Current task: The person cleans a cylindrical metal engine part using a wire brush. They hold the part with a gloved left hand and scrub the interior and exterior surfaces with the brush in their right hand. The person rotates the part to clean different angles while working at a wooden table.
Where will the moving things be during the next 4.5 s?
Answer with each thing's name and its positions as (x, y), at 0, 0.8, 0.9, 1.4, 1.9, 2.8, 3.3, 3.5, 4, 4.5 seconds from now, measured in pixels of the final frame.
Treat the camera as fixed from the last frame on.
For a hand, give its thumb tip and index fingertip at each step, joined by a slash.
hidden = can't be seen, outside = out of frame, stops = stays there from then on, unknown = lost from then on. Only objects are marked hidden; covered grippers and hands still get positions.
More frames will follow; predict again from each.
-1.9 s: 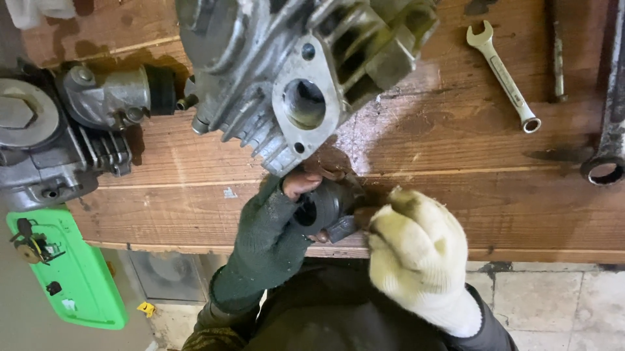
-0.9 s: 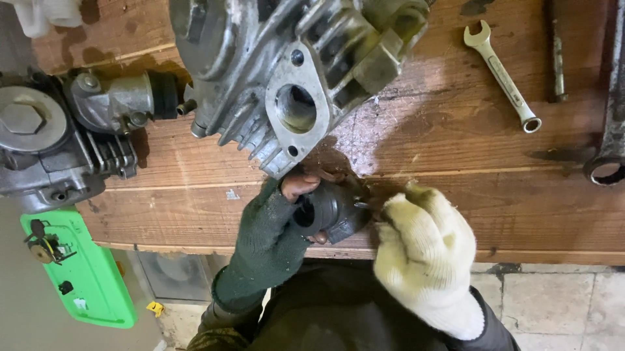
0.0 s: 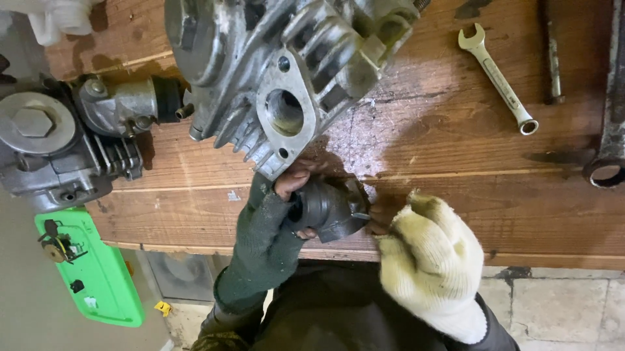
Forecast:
dark cylindrical metal intake elbow: (329, 208) (328, 217) (326, 218) (329, 216) (330, 217) (333, 216) (334, 214) (335, 215) stops
small thin wire brush tool: (385, 226) (365, 229) (366, 229) (359, 235) (363, 234) (367, 236) (353, 240) (355, 242) (349, 242) (356, 240)
left hand: (305, 219)/(303, 177) (306, 224)/(318, 180) (306, 226)/(330, 183) (310, 226)/(327, 178) (314, 227)/(335, 180) (305, 221)/(329, 175) (326, 212)/(344, 173) (325, 213)/(341, 169) (323, 217)/(339, 171) (329, 215)/(345, 172)
right hand: (394, 230)/(399, 224) (385, 226)/(371, 222) (388, 226)/(371, 220) (378, 233)/(369, 227) (383, 227)/(388, 230) (384, 228)/(386, 221) (379, 236)/(370, 232) (376, 229)/(371, 231) (385, 236)/(365, 239) (387, 230)/(369, 238)

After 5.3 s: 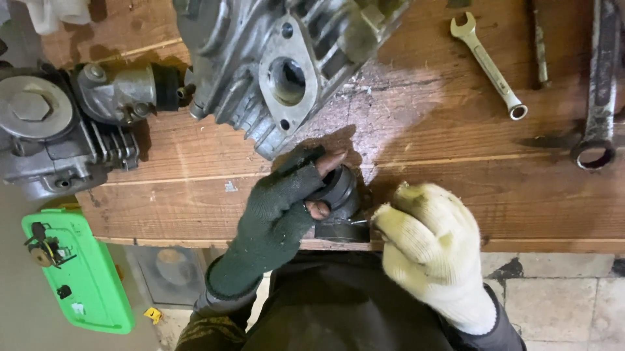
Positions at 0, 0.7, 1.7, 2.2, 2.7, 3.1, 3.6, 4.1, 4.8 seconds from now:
dark cylindrical metal intake elbow: (341, 202) (339, 202) (333, 191) (327, 183) (323, 187) stops
small thin wire brush tool: (372, 223) (381, 216) (398, 216) (375, 214) (370, 224) (373, 227) (368, 228) (373, 220) (371, 216)
left hand: (320, 199)/(339, 151) (324, 199)/(341, 154) (319, 199)/(302, 153) (322, 196)/(313, 147) (324, 198)/(306, 162) (325, 202)/(305, 164) (327, 199)/(307, 163) (327, 205)/(306, 167) (308, 206)/(312, 158)
right hand: (411, 228)/(382, 214) (413, 217)/(392, 203) (409, 217)/(411, 211) (382, 215)/(384, 215) (368, 220)/(374, 215) (368, 226)/(381, 217) (367, 227)/(376, 224) (374, 219)/(380, 224) (375, 221)/(381, 211)

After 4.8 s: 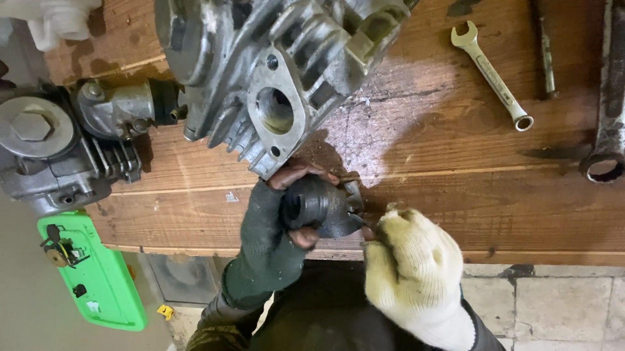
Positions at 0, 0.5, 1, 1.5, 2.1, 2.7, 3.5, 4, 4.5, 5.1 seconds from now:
dark cylindrical metal intake elbow: (322, 207) (326, 210) (331, 224) (341, 234) (343, 239) (342, 242) stops
small thin wire brush tool: (372, 229) (371, 222) (367, 219) (377, 237) (370, 248) (369, 258) (367, 267) (371, 264) (375, 257) (374, 263)
left hand: (305, 226)/(309, 174) (305, 217)/(313, 182) (302, 229)/(335, 182) (333, 211)/(358, 180) (332, 214)/(353, 185) (340, 215)/(371, 188) (349, 215)/(375, 188) (344, 217)/(375, 186) (343, 216)/(370, 186) (346, 217)/(371, 189)
right hand: (377, 234)/(383, 225) (393, 218)/(380, 208) (390, 220)/(381, 207) (390, 236)/(381, 230) (390, 244)/(378, 245) (389, 252)/(380, 255) (399, 254)/(377, 258) (402, 250)/(382, 254) (413, 250)/(385, 242) (398, 249)/(381, 250)

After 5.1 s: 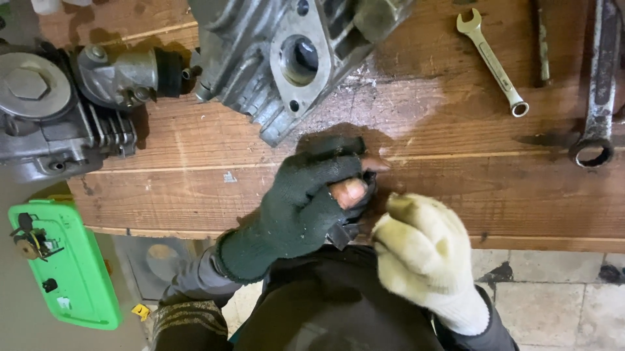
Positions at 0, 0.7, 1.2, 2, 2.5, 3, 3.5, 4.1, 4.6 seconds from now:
small thin wire brush tool: (373, 241) (389, 237) (370, 247) (385, 226) (383, 235) (361, 244) (375, 251) (391, 226) (387, 227)
left hand: (354, 185)/(377, 162) (354, 185)/(381, 159) (360, 185)/(387, 162) (359, 184)/(384, 162) (362, 182)/(384, 162) (365, 187)/(388, 166) (358, 181)/(383, 161) (364, 179)/(390, 165) (368, 167)/(392, 157)
right hand: (397, 228)/(381, 227) (396, 236)/(405, 224) (391, 239)/(383, 240) (406, 227)/(400, 211) (399, 230)/(400, 228) (385, 223)/(370, 234) (401, 241)/(389, 244) (407, 226)/(408, 221) (405, 223)/(403, 216)

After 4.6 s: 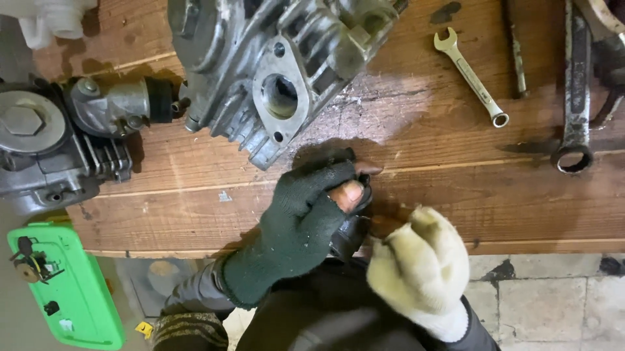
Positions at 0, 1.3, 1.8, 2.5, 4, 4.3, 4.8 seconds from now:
dark cylindrical metal intake elbow: (351, 222) (351, 225) (347, 213) (352, 190) (343, 187) (343, 186) (351, 193)
small thin wire brush tool: (380, 240) (379, 237) (407, 240) (401, 207) (379, 223) (380, 232) (389, 226)
left hand: (356, 186)/(379, 174) (352, 188)/(373, 171) (336, 182)/(358, 141) (348, 224)/(339, 165) (339, 210)/(324, 178) (339, 213)/(322, 178) (345, 219)/(342, 194)
right hand: (397, 235)/(395, 229) (393, 234)/(389, 225) (413, 243)/(412, 231) (405, 211)/(409, 205) (381, 218)/(389, 214) (377, 228)/(394, 224) (389, 217)/(401, 220)

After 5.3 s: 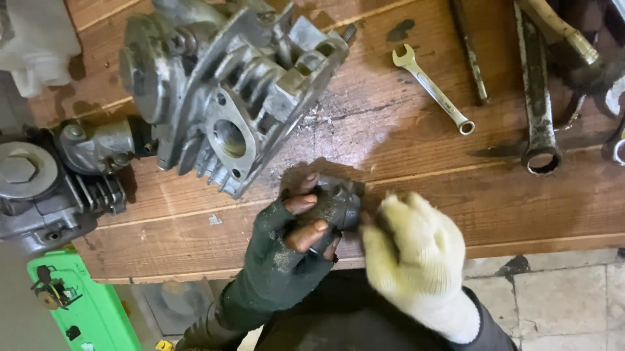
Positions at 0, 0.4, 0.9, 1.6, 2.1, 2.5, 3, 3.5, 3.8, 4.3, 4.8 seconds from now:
small thin wire brush tool: (376, 218) (380, 221) (358, 219) (361, 226) (361, 227) (360, 229) (355, 230) (355, 232) (357, 232) (360, 229) (361, 225)
left hand: (332, 237)/(326, 222) (330, 229)/(303, 196) (328, 232)/(309, 198) (329, 230)/(312, 202) stops
right hand: (371, 219)/(386, 205) (386, 234)/(393, 220) (357, 223)/(368, 212) (366, 225)/(372, 218) (366, 226)/(373, 219) (359, 230)/(369, 220) (355, 229)/(363, 222) (356, 233)/(368, 223) (357, 236)/(371, 223) (361, 226)/(372, 220) (361, 227)/(372, 217)

